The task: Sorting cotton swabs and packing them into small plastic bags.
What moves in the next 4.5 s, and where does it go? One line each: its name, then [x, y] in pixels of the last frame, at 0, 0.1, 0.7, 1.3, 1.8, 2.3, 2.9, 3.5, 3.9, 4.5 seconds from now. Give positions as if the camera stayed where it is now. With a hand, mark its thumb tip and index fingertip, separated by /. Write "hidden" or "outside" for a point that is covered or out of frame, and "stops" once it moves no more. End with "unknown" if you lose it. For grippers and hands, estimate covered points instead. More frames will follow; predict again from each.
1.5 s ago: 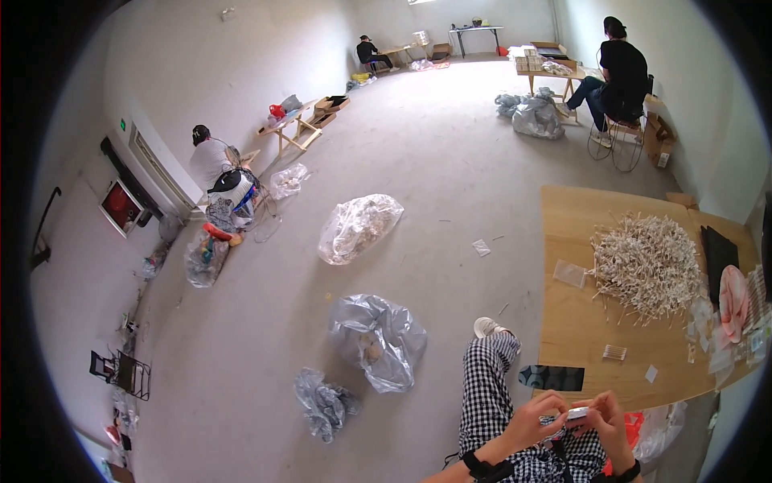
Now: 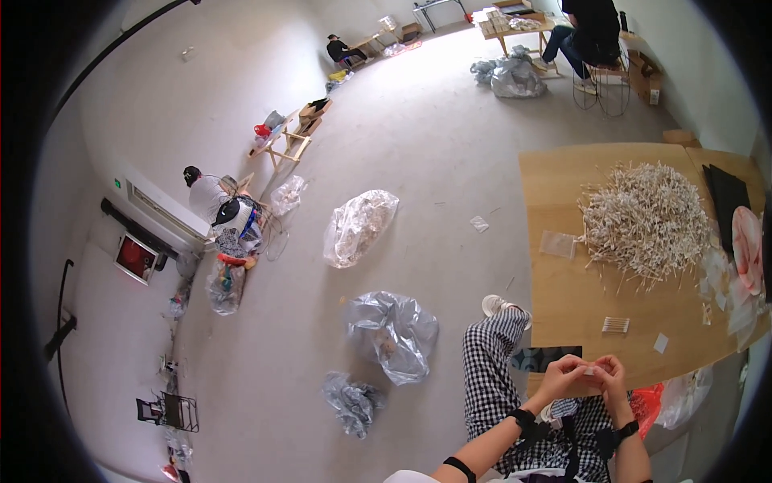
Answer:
small plastic bag filled with cotton swabs: [589, 371] [589, 372] [590, 370] [584, 372] [570, 384] [683, 434] hidden hidden hidden hidden
left hand: [583, 368]/[585, 366] [582, 370]/[585, 368] [585, 370]/[590, 361] [575, 373]/[581, 367] [564, 383]/[568, 379] [494, 384]/[494, 383] [463, 398]/[454, 392] [465, 430]/[465, 431] outside outside
right hand: [595, 367]/[598, 362] [595, 367]/[598, 363] [594, 370]/[593, 365] [588, 373]/[585, 368] [579, 392]/[577, 385] [689, 433]/[687, 436] [626, 427]/[625, 424] [602, 417]/[607, 409] outside outside

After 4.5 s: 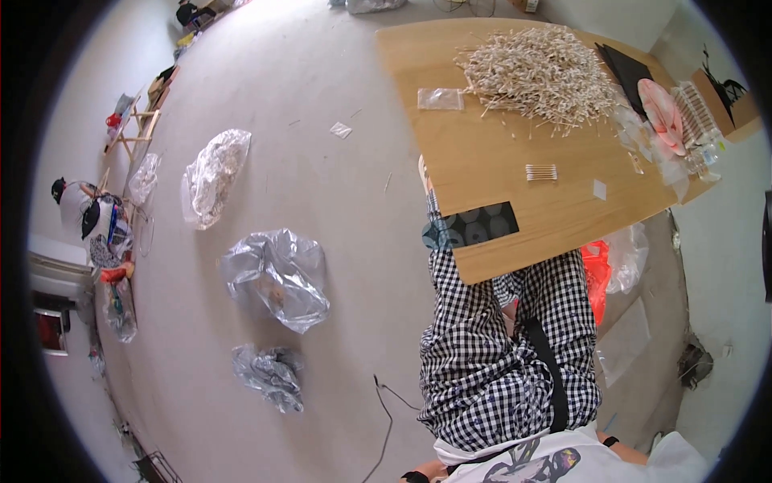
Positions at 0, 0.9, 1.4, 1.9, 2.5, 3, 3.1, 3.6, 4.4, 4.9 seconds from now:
small clear zip bag: [624, 142] [624, 142] [624, 142] [624, 142] [624, 142] [594, 148] [583, 165] [565, 205] [578, 230] [534, 266]
yellow and red label card with white back: [623, 142] [623, 142] [623, 142] [623, 142] [623, 142] [594, 152] [582, 168] [566, 210] [575, 233] [532, 268]
left hand: [450, 443]/[450, 439] [478, 428]/[460, 425] [448, 431]/[435, 426] [498, 282]/[500, 270] [524, 251]/[530, 239] [524, 254]/[526, 253] [529, 253]/[531, 251] [531, 252]/[536, 246] [508, 316]/[509, 301] [488, 329]/[485, 320]
right hand: [572, 394]/[568, 389] [573, 394]/[577, 392] [565, 372]/[567, 366] [558, 209]/[561, 191] [597, 190]/[602, 175] [580, 177]/[588, 163] [569, 204]/[578, 185] [565, 238]/[566, 229] [571, 253]/[573, 241] [492, 341]/[487, 329]

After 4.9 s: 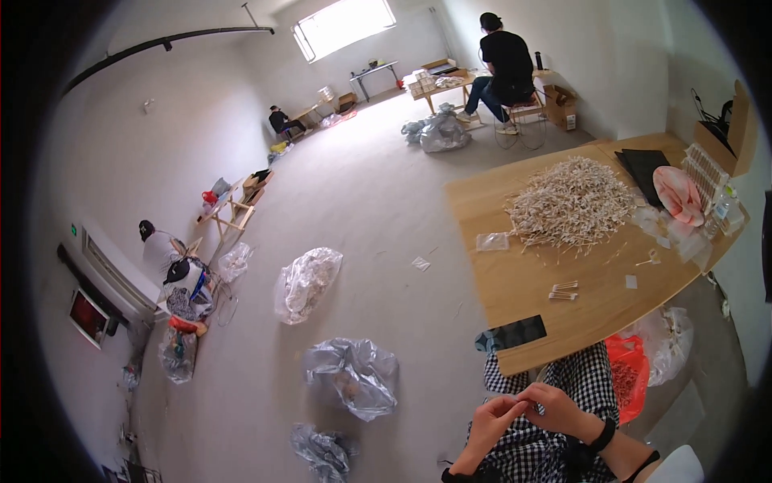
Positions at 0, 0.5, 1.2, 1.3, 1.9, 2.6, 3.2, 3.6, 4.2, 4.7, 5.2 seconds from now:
small clear zip bag: [562, 356] [495, 395] [513, 404] [513, 405] [509, 394] [523, 384] [519, 381] [516, 377] [461, 366] [470, 353] [485, 341]
yellow and red label card with white back: [560, 358] [496, 393] [505, 393] [505, 393] [512, 392] [513, 385] [525, 381] [513, 382] [598, 307] [620, 292] [638, 279]
left hand: [523, 405]/[521, 400] [513, 405]/[511, 400] [525, 403]/[524, 402] [526, 404]/[524, 402] [535, 400]/[530, 405] [495, 388]/[499, 389] [487, 391]/[487, 396] [514, 401]/[508, 361] [471, 388]/[454, 360] [473, 377]/[460, 349] [482, 366]/[473, 336]
right hand: [524, 412]/[519, 401] [516, 419]/[505, 402] [529, 404]/[524, 398] [531, 403]/[525, 397] [534, 396]/[522, 387] [529, 389]/[519, 384] [535, 380]/[527, 386] [517, 388]/[516, 391] [609, 312]/[607, 317] [625, 295]/[633, 285] [588, 304]/[595, 289]

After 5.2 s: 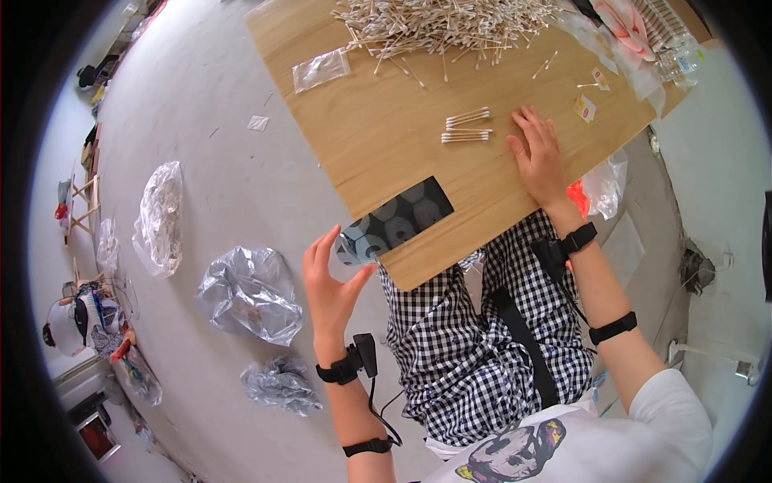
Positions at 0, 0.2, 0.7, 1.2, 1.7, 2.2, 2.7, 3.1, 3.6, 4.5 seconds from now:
small clear zip bag: [355, 250] [363, 244] [385, 231] stops
small aligned row of cotton swabs: [467, 126] [467, 126] [467, 126] [467, 126] [469, 153] [476, 157] [474, 156] [476, 157] [469, 161] [467, 149]
handful of loose cotton swabs: hidden hidden hidden hidden hidden hidden hidden [461, 79] [442, 131] [467, 144]
left hand: [369, 269]/[338, 230] [378, 266]/[348, 221] [400, 251]/[368, 201] [443, 234]/[381, 192] [477, 184]/[459, 143] [471, 185]/[470, 154] [466, 181]/[467, 155] [467, 181]/[468, 155] [467, 176]/[462, 162] [456, 168]/[453, 143]

